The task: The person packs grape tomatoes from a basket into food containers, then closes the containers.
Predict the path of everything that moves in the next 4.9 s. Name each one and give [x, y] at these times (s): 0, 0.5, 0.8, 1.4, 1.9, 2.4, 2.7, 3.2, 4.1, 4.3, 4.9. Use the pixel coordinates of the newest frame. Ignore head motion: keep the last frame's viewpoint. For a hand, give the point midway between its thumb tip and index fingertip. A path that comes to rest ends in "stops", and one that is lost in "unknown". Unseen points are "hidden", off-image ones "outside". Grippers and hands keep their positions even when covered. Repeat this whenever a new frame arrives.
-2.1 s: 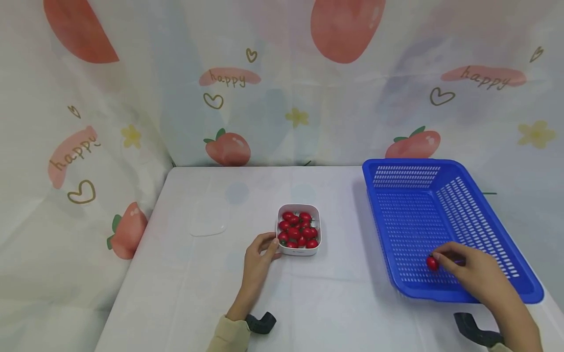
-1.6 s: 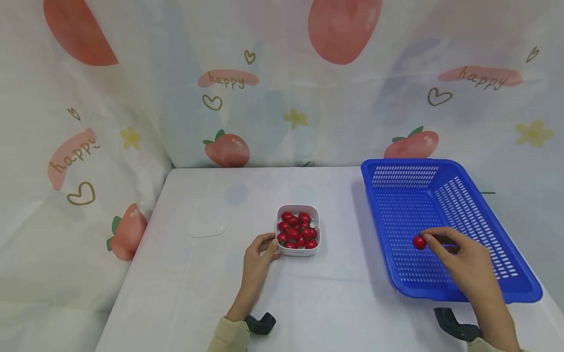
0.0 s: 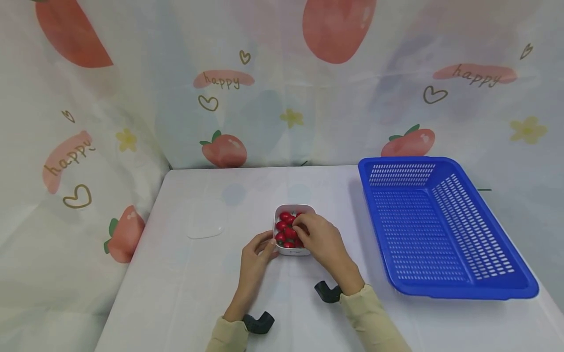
translucent plastic lid: [205, 225] [205, 225] [205, 225] [205, 225] [205, 225] [205, 225] [205, 225] [205, 225] [208, 229] [211, 227] [228, 212]
left hand: [286, 236] [285, 236] [285, 236] [277, 234] [238, 219] [210, 212] [202, 213] [203, 213] [198, 218] [201, 218] [214, 204]
right hand: [304, 229] [299, 235] [302, 233] [307, 233] [294, 228] [256, 229] [240, 224] [236, 215] [242, 222] [245, 222] [263, 206]

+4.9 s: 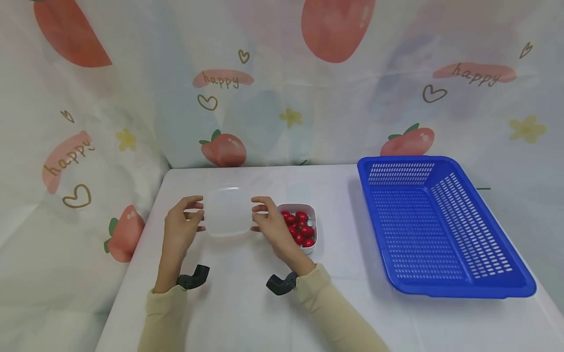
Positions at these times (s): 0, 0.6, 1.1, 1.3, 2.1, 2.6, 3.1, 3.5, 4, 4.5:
translucent plastic lid: [227, 212] [261, 195] [281, 191] [287, 197] [294, 216] [294, 223] stops
left hand: [213, 204] [247, 190] [267, 190] [272, 199] [280, 218] [282, 227] [281, 210] [287, 209] stops
right hand: [263, 206] [297, 188] [315, 189] [319, 195] [325, 217] [325, 228] [328, 211] [323, 210] stops

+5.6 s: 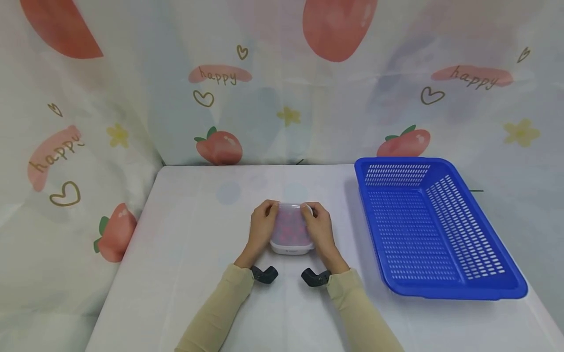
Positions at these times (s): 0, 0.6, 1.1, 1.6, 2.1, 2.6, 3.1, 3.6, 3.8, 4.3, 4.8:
right hand: [311, 205] [312, 205] [310, 204] [318, 215] [321, 234] [321, 234] [321, 233] [316, 208] [313, 206] stops

